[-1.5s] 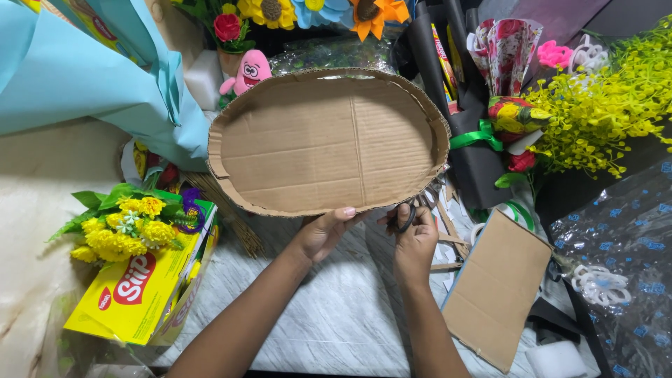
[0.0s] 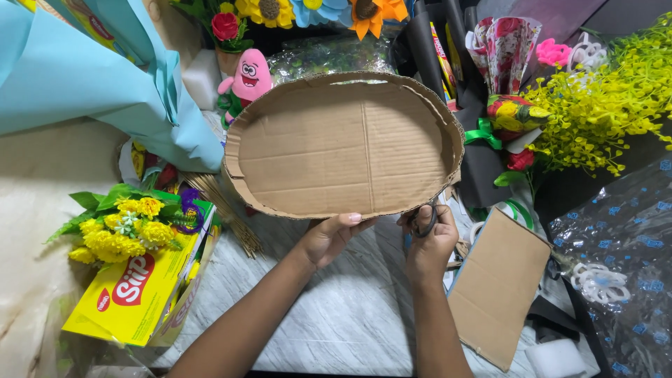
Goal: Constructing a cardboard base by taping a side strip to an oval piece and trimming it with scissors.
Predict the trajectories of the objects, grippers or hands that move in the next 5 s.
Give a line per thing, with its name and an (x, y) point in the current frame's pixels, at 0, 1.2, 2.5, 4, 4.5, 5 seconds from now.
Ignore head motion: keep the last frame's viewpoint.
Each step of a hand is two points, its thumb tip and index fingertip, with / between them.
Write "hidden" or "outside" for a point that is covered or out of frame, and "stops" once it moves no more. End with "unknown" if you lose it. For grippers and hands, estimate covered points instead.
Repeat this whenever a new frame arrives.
black-handled scissors: (427, 213) (442, 218) (438, 215) (435, 218) stops
left hand: (361, 220)/(361, 188) (365, 228)/(365, 199) (354, 221)/(358, 191) (338, 218)/(344, 188) (335, 215)/(343, 189) (331, 216)/(340, 188)
right hand: (424, 202)/(423, 218) (445, 205)/(433, 218) (436, 206)/(440, 220) (428, 210)/(442, 225) stops

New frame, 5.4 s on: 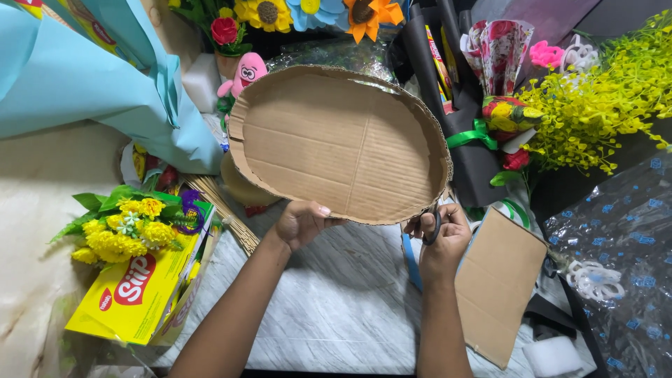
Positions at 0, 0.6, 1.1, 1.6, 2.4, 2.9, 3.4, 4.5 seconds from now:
oval cardboard tray: (340, 145) (338, 145) (330, 144) (326, 144) stops
left hand: (323, 216)/(332, 192) (322, 214)/(333, 187) (312, 214)/(326, 189) (304, 214)/(316, 191) (299, 213)/(310, 188) (296, 213)/(308, 192) (295, 216)/(308, 194) (298, 214)/(307, 188)
right hand: (424, 211)/(436, 219) (422, 211)/(438, 221) (418, 214)/(436, 222) (415, 216)/(431, 218) (411, 212)/(430, 222) (411, 213)/(430, 222) (412, 216)/(432, 226) (414, 220)/(426, 219)

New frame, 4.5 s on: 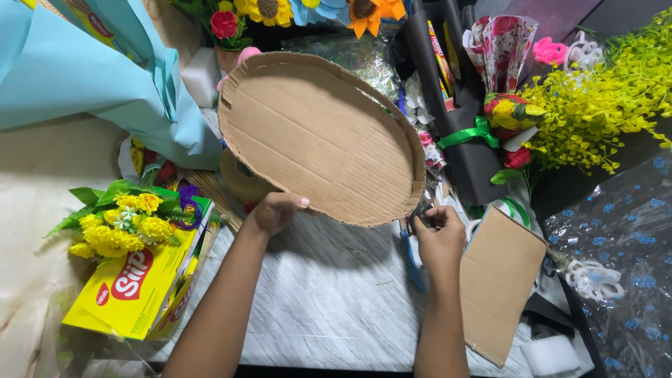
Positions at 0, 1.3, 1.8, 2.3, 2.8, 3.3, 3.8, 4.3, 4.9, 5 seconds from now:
oval cardboard tray: (321, 139) (356, 145) (378, 135) (400, 150) (396, 126) (390, 125) (362, 131) (356, 132) (337, 123) (343, 125)
black-handled scissors: (422, 215) (461, 210) (436, 211) (472, 217) (461, 207) (447, 211) (449, 206) (448, 209) (429, 212) (435, 213)
left hand: (298, 209)/(308, 184) (256, 161)/(270, 145) (286, 180)/(289, 152) (258, 160)/(293, 142) (282, 161)/(298, 146) (329, 224)/(325, 164) (308, 173)/(307, 145) (306, 196)/(302, 171) (333, 197)/(335, 171) (342, 209)/(340, 172)
right hand: (415, 216)/(427, 216) (453, 200)/(454, 200) (420, 201)/(442, 194) (456, 202)/(478, 192) (453, 210)/(467, 196) (424, 217)/(452, 193) (439, 206)/(452, 189) (431, 205)/(449, 187) (410, 209)/(425, 196) (416, 211)/(433, 201)

